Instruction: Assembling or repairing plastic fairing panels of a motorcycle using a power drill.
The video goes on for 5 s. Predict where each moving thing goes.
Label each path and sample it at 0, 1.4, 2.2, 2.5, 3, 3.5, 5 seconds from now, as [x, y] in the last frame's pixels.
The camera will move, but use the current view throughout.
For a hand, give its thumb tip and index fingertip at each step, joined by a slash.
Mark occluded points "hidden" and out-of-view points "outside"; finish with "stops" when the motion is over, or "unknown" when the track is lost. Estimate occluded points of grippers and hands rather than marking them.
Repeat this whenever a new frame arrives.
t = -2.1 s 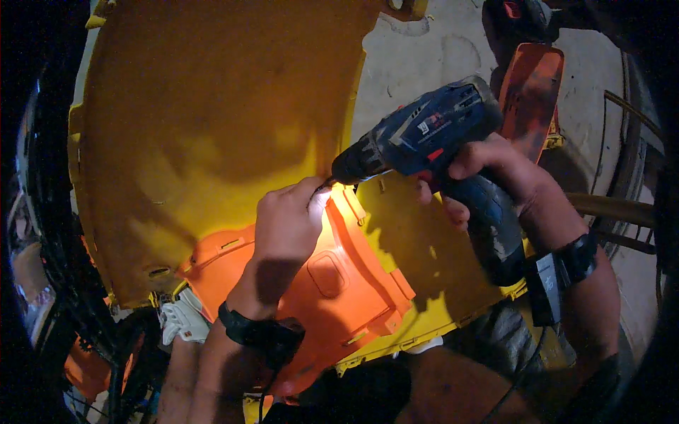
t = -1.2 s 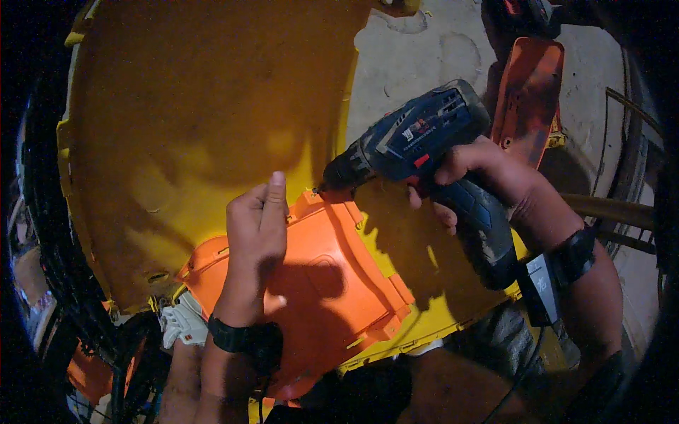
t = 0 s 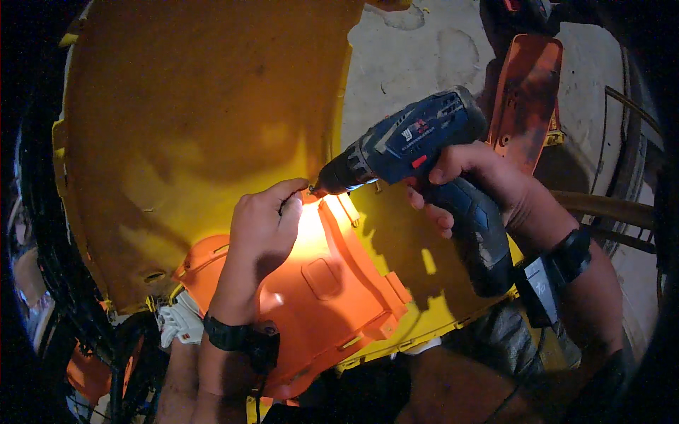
blue cordless drill: [424, 139] [425, 134] [426, 128] [433, 131] [447, 113] [548, 118] [480, 268]
wide orange fairing panel: [314, 290] [314, 290] [314, 290] [314, 290] [314, 290] [314, 290] [219, 329]
large curved yellow fairing panel: [202, 138] [202, 138] [202, 138] [202, 138] [202, 138] [202, 138] [127, 360]
small metal screw: [312, 190] [315, 189] [314, 189] [314, 188] [317, 176] hidden hidden
left hand: [295, 195]/[299, 185] [301, 196]/[305, 187] [303, 197]/[305, 187] [314, 197]/[306, 186] [319, 182]/[309, 183] [275, 192]/[278, 240] [175, 368]/[154, 344]
right hand: [438, 172]/[404, 181] [442, 174]/[409, 173] [439, 165]/[411, 176] [449, 163]/[414, 173] [473, 151]/[432, 160] [524, 147]/[538, 79] outside

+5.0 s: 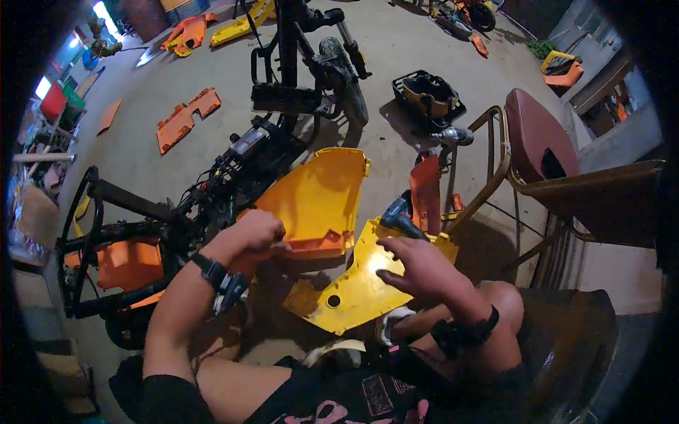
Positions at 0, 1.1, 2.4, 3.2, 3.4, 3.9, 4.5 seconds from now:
wide orange fairing panel: [308, 251] [335, 210] [375, 155] stops
large curved yellow fairing panel: [313, 201] [302, 217] stops
yellow fairing panel with round hole: [366, 281] [366, 281] [366, 281] [374, 276] [380, 276] [372, 275] [368, 314]
left hand: [284, 250]/[274, 242] [335, 181]/[321, 185] [408, 268]/[403, 229] [359, 325]/[358, 313] [344, 314]/[341, 306] [343, 320]/[345, 319] [308, 354]/[291, 335]
right hand: [383, 274]/[384, 242] [387, 275]/[386, 254] [371, 223]/[343, 225] [462, 175]/[460, 200] [474, 178]/[476, 207] [441, 180]/[444, 200] [439, 172]/[438, 171]

